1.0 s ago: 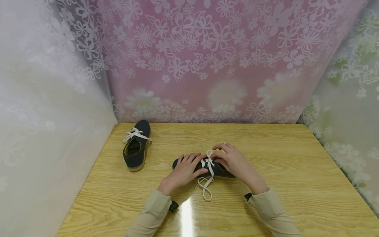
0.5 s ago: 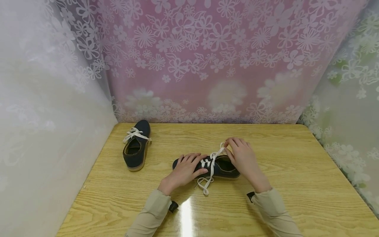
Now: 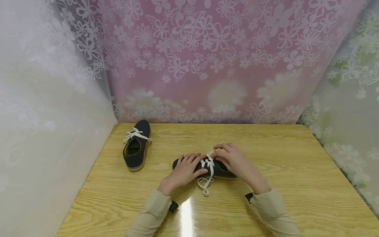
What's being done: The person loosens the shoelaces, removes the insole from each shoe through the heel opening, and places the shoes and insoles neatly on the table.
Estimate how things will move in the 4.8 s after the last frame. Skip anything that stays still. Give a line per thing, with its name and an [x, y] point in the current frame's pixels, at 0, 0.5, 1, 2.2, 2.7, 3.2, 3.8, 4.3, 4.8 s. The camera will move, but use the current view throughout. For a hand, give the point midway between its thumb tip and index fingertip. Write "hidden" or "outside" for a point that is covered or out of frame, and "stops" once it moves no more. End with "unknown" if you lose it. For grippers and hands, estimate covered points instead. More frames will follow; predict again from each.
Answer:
right hand: [218, 157] [230, 146] [218, 158] [217, 159] [216, 160] [229, 149] [218, 159] [229, 147] [220, 156]

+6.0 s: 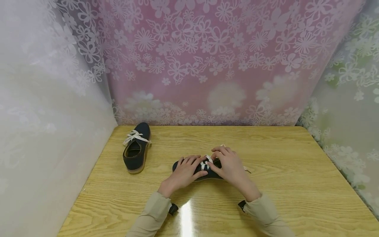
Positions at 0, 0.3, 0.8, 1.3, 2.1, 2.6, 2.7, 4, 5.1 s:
white shoelace: [209, 161] [210, 161] [212, 161] [209, 165] [208, 166] [208, 166] [208, 166] [210, 171] [214, 175]

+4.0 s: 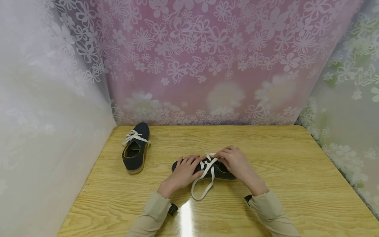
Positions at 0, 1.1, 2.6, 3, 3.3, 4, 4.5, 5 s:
right hand: [220, 159] [216, 161] [230, 148] [229, 147] [228, 146] [224, 159] [226, 163] [223, 162]

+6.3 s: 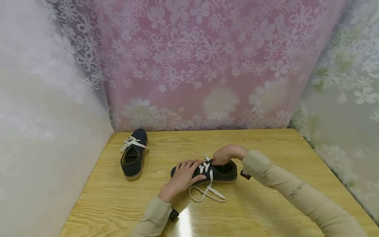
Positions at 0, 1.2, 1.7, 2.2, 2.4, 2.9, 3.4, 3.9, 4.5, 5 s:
black insole: hidden hidden hidden hidden hidden hidden [223, 166] [225, 164] [232, 165] [234, 165]
right hand: [221, 165] [219, 163] [222, 165] [221, 163] [220, 162] [220, 166] [220, 165] [223, 163] [238, 158] [223, 174]

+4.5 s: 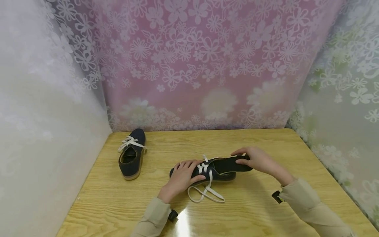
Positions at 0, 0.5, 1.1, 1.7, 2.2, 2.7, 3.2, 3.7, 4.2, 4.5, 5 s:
black insole: [230, 165] [232, 164] [232, 165] [234, 165] [235, 165] [240, 161] [246, 157] [241, 150] [233, 156] [232, 159] [234, 159]
right hand: [236, 158] [221, 173] [223, 172] [233, 168] [223, 172] [232, 165] [241, 160] [236, 153] [229, 159] [231, 160] [230, 156]

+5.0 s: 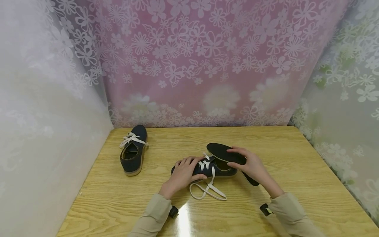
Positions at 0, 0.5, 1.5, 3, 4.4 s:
black insole: [236, 160] [236, 156] [265, 157] [265, 155] [265, 154]
right hand: [231, 157] [233, 150] [263, 155] [264, 157] [209, 150]

